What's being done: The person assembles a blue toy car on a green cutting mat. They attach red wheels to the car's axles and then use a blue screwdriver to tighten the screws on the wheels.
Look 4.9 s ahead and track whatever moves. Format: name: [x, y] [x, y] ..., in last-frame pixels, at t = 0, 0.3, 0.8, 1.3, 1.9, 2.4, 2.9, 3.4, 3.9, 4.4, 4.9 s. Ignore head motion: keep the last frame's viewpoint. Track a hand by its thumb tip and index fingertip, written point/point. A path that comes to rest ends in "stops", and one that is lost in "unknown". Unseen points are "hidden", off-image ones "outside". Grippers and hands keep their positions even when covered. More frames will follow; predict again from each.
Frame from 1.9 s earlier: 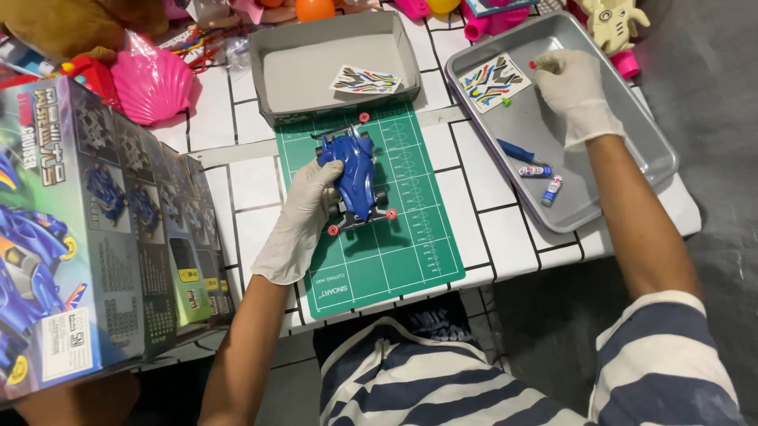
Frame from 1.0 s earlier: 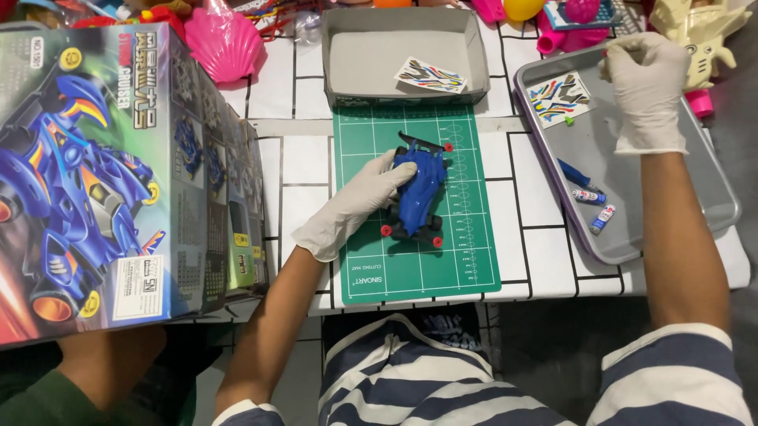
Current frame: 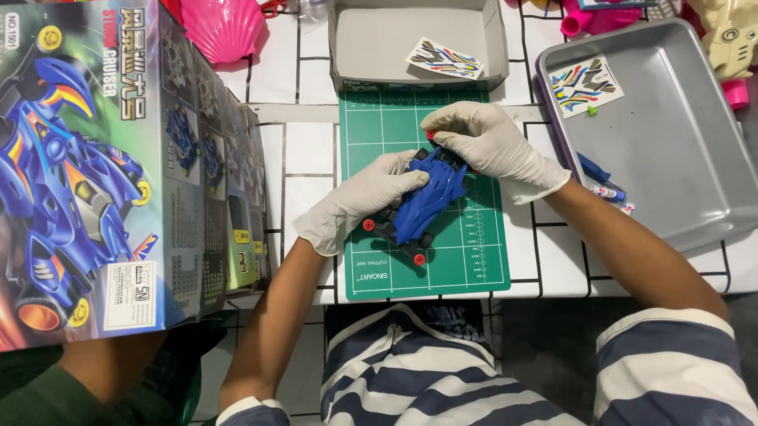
blue toy car: [426, 198] [426, 198] [426, 197] [421, 195] [415, 183] [423, 174] [423, 173] [411, 176] [412, 182] [418, 180] [418, 180]
small red roller wheel: [431, 135] [430, 133] [429, 134] [421, 129] [404, 119] [398, 111] [386, 119] [376, 126] [374, 136] [386, 131] [386, 131]
left hand: [428, 184]/[440, 168] [427, 187]/[438, 170] [429, 182]/[439, 166] [429, 170]/[436, 168] [419, 160]/[425, 151] [434, 153]/[429, 143] [423, 156]/[416, 177] [411, 162]/[378, 190] [408, 173]/[377, 189] [389, 176]/[379, 189] [410, 192]/[383, 186]
right hand: [428, 138]/[420, 123] [425, 135]/[418, 118] [428, 135]/[421, 113] [551, 52]/[537, 47] [704, 86]/[701, 111] outside/[697, 140] [755, 217]/[681, 169] [675, 261]/[594, 222] [573, 224]/[530, 210] [591, 234]/[562, 224] [617, 246]/[563, 210]

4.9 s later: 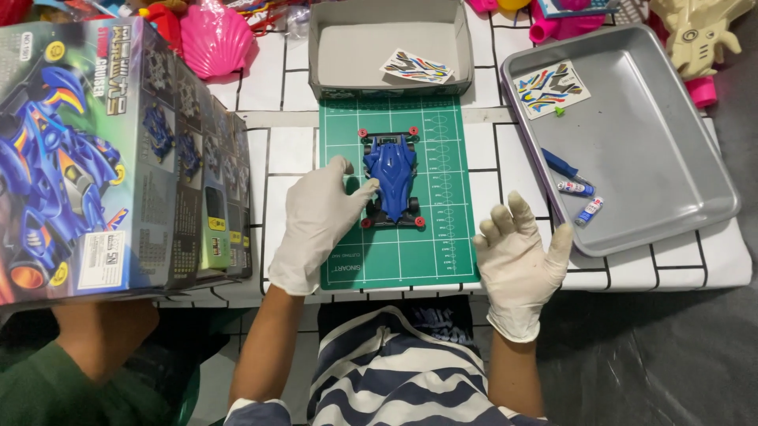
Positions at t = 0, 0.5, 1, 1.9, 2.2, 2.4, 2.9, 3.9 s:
small red roller wheel: [362, 133] [362, 133] [362, 133] [362, 133] [362, 133] [362, 133] [362, 133] [381, 134]
left hand: [373, 184]/[351, 179] [500, 306]/[499, 316] [506, 311]/[482, 332] [507, 345]/[491, 325] [387, 224]/[378, 215] [356, 188]/[345, 183] [353, 168]/[344, 175] [403, 174]/[376, 159]
right hand: [568, 230]/[516, 197] [656, 256]/[591, 122] [589, 180]/[553, 123] [620, 132]/[616, 134] [620, 103]/[607, 102] [610, 112]/[605, 110] [609, 109]/[602, 108] [449, 131]/[439, 124]

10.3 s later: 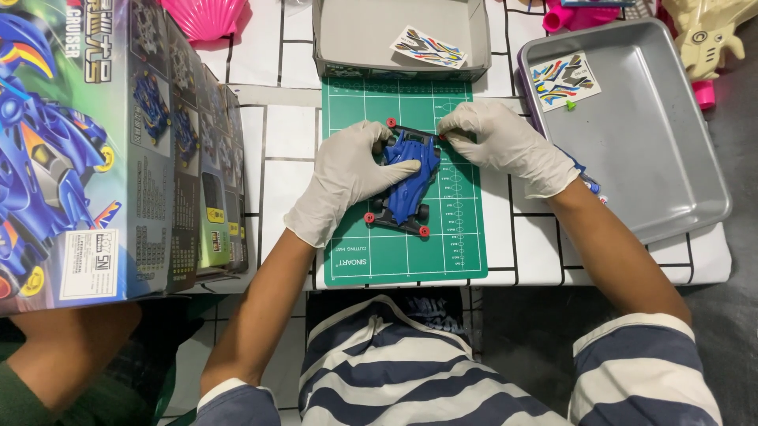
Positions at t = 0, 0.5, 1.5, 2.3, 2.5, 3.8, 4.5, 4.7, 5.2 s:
left hand: [416, 170]/[390, 147] [417, 167]/[390, 145] [422, 166]/[392, 148] [426, 163]/[394, 144] stops
right hand: [449, 134]/[437, 131] [445, 138]/[453, 137] [601, 67]/[591, 59] [514, 144]/[509, 139] [450, 203]/[448, 202] [452, 212]/[445, 215] [453, 220]/[445, 217] stops

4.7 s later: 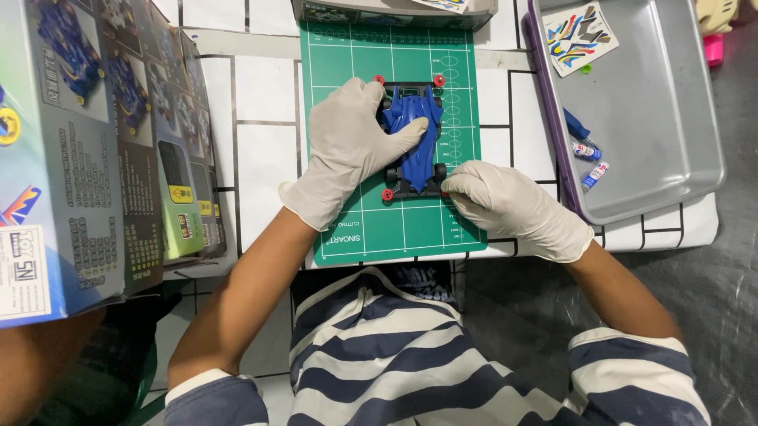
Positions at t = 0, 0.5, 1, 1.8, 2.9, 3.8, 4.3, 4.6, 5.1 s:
blue toy car: [413, 137] [413, 137] [413, 138] [412, 137] [415, 138] [443, 139] [447, 127] [441, 114] [443, 122]
small red roller wheel: [379, 79] [378, 79] [379, 79] [378, 80] [384, 78] [417, 78] hidden hidden hidden
left hand: [428, 123]/[379, 111] [427, 121]/[379, 113] [428, 122]/[379, 114] [427, 122]/[378, 115] [425, 126]/[382, 104] [400, 125]/[451, 120] [418, 114]/[447, 101] [408, 107]/[414, 102] [448, 141]/[456, 107]
right hand: [454, 192]/[447, 187] [449, 190]/[449, 185] [458, 191]/[449, 184] [452, 192]/[447, 184] [451, 191]/[452, 184] [571, 69]/[562, 68] [614, 45]/[602, 43] [567, 122]/[552, 115] [483, 166]/[482, 156]

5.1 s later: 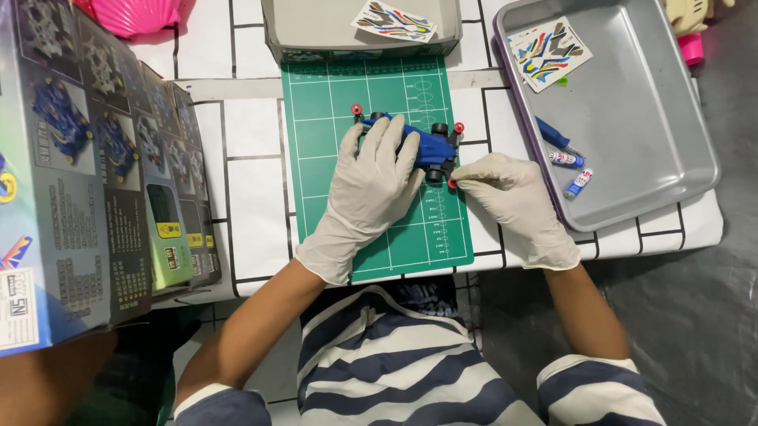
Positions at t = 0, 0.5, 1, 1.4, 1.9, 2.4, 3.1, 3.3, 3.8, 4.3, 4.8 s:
blue toy car: [409, 147] [407, 147] [406, 146] [406, 146] [406, 144] [405, 145] [406, 144] [404, 143] [401, 140] [400, 136] [396, 157]
left hand: [417, 164]/[416, 132] [408, 163]/[411, 137] [409, 164]/[412, 137] [409, 162]/[410, 136] [409, 163]/[410, 136] [408, 163]/[410, 136] [406, 165]/[411, 135] [403, 163]/[409, 131] [403, 159]/[400, 108] [417, 145]/[371, 74] [418, 123]/[349, 80]
right hand: [453, 185]/[450, 175] [450, 184]/[448, 176] [445, 184]/[444, 179] [448, 186]/[443, 181] [451, 188]/[443, 177] [451, 183]/[445, 178] [457, 193]/[455, 164] [530, 163]/[530, 147] [632, 157]/[634, 137] [595, 149]/[594, 127] [583, 155]/[590, 157]

